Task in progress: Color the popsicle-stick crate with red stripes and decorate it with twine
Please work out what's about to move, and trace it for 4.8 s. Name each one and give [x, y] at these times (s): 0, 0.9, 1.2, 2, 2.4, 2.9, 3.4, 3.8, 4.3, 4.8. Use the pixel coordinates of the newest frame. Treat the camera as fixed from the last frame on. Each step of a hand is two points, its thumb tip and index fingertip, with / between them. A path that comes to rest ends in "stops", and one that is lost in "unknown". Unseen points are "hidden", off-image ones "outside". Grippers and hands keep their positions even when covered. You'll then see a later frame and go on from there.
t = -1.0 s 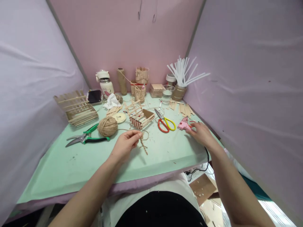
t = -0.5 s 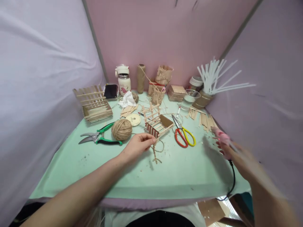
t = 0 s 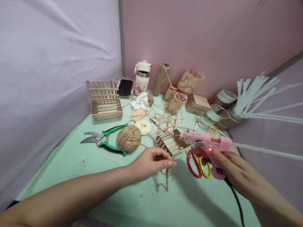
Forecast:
pink hot glue gun: [211, 146] [186, 138] [186, 138] [186, 139] [187, 139] [189, 141] [191, 143] [192, 145] [201, 148] hidden
braided twine piece: [168, 175] [162, 170] [162, 171] [163, 172] [163, 172] [163, 172] [163, 171] [163, 171] [164, 172] [160, 159]
left hand: [177, 165]/[171, 165] [170, 162]/[167, 164] [170, 163]/[167, 164] [170, 162]/[167, 165] [170, 163]/[167, 165] [170, 164]/[167, 165] [170, 164]/[167, 165] [170, 164]/[167, 165] [171, 165]/[167, 166] [165, 148]/[163, 151]
right hand: [208, 149]/[208, 163] [182, 138]/[187, 154] [182, 139]/[188, 154] [181, 140]/[190, 156] [182, 142]/[194, 160] [183, 144]/[195, 162] [187, 147]/[195, 163] [188, 148]/[198, 166] [196, 153]/[205, 170] unknown

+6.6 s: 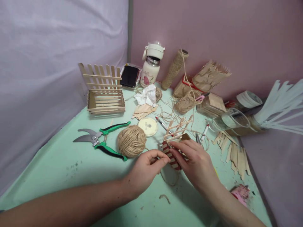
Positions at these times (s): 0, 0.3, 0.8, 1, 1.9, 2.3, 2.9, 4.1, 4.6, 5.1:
red-striped popsicle-stick crate: [176, 145] [176, 145] [176, 145] [176, 145] [178, 146] [179, 145] [180, 144] [183, 144] [185, 143] [186, 142]
braided twine piece: [169, 148] [167, 146] [169, 146] [171, 149] [173, 150] [173, 152] [174, 152] [174, 153] [178, 154] [179, 154]
left hand: [170, 158]/[168, 162] [164, 158]/[167, 150] [159, 156]/[166, 140] [160, 157]/[166, 140] [160, 157]/[167, 140] [158, 159]/[170, 146] [162, 158]/[171, 148] [169, 153]/[168, 151] [175, 155]/[174, 151] [165, 159]/[177, 151]
right hand: [172, 148]/[170, 144] [171, 149]/[169, 145] [172, 150]/[170, 145] [177, 155]/[175, 148] [181, 161]/[177, 157] [181, 161]/[176, 156] [178, 163]/[176, 156] [188, 166]/[178, 156] [188, 163]/[180, 156] [188, 162]/[183, 154]

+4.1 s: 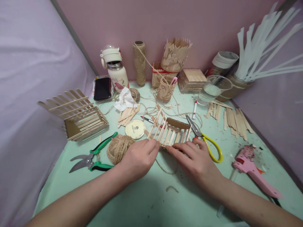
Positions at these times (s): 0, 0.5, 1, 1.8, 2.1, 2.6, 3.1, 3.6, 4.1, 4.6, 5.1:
pink hot glue gun: [250, 168] [250, 168] [250, 168] [250, 168] [250, 168] [250, 168] [250, 166] [249, 165] [271, 192] [220, 180] [208, 172]
red-striped popsicle-stick crate: [169, 134] [170, 133] [170, 132] [171, 132] [171, 133] [171, 138] [174, 144] stops
braided twine piece: [163, 146] [166, 146] [168, 145] [170, 147] [172, 148] [170, 151] [172, 157] [173, 154] [170, 150] [166, 147] [165, 149]
left hand: [157, 149]/[158, 146] [162, 149]/[163, 144] [157, 156]/[164, 144] [154, 149]/[169, 137] [154, 148]/[170, 138] [160, 151]/[170, 142] [172, 159]/[174, 149] [175, 155]/[176, 156] [170, 152]/[171, 150] [166, 151]/[166, 150] [165, 151]/[165, 153]
right hand: [178, 153]/[167, 148] [178, 151]/[169, 147] [177, 150]/[171, 145] [178, 150]/[172, 143] [179, 148]/[172, 142] [176, 153]/[171, 142] [232, 172]/[234, 157] [242, 168]/[250, 169] [277, 204]/[234, 175] [224, 196]/[200, 176] [211, 185]/[196, 173]

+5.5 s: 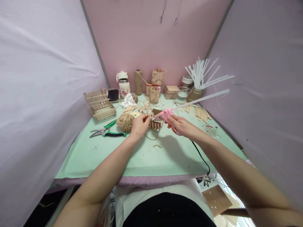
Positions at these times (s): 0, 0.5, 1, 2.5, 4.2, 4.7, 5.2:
pink hot glue gun: [167, 115] [167, 115] [167, 116] [173, 117] [210, 129] [208, 137] [209, 140]
braided twine piece: [151, 117] [151, 116] [151, 117] [151, 117] [154, 120] [156, 121] [159, 121]
left hand: [151, 116]/[151, 121] [151, 117]/[151, 122] [151, 117]/[151, 121] [151, 117]/[151, 121] [149, 123]/[154, 121] [150, 126]/[158, 122] [153, 125]/[159, 122]
right hand: [165, 116]/[165, 124] [166, 116]/[166, 125] [166, 116]/[167, 125] [172, 118]/[172, 126] [208, 132]/[209, 135] [205, 136]/[212, 132] [165, 123]/[161, 121]

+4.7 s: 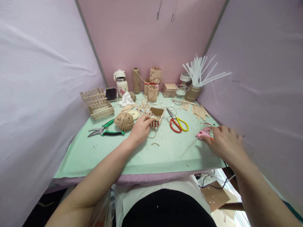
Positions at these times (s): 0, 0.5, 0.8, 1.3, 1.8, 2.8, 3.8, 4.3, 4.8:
braided twine piece: [154, 120] [157, 119] [157, 119] [156, 119] [156, 119] [153, 118] [158, 120] [150, 119] [147, 115]
left hand: [148, 124]/[156, 120] [151, 124]/[157, 121] [151, 124]/[157, 121] [152, 120]/[154, 121] [153, 120]/[155, 120] [149, 119]/[152, 120] [156, 123]/[160, 123] [145, 124]/[142, 122] [155, 127]/[140, 108]
right hand: [202, 133]/[209, 130] [162, 121]/[159, 119] [161, 121]/[158, 120] [159, 120]/[158, 121] [159, 121]/[159, 122] [154, 121]/[154, 120] [162, 121]/[161, 121] [159, 127]/[161, 105] [159, 121]/[163, 108]

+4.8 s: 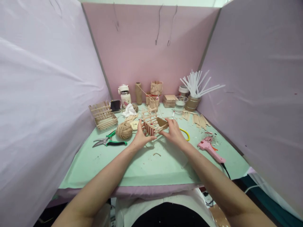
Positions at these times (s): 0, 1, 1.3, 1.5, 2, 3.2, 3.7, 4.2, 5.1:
pink hot glue gun: [209, 148] [209, 148] [209, 148] [209, 148] [209, 148] [209, 148] [209, 148] [209, 148] [201, 141]
left hand: [157, 137]/[142, 118] [161, 142]/[150, 118] [160, 142]/[148, 117] [159, 140]/[146, 116] [159, 138]/[146, 116] [160, 137]/[146, 117] [160, 136]/[145, 116] [158, 138]/[151, 121] [156, 136]/[152, 127]
right hand: [160, 131]/[163, 118] [155, 132]/[148, 124] [157, 133]/[148, 126] [159, 134]/[148, 131] [158, 133]/[153, 132] [155, 132]/[154, 133] [155, 132]/[153, 133] [200, 141]/[203, 136] [202, 144]/[194, 145]

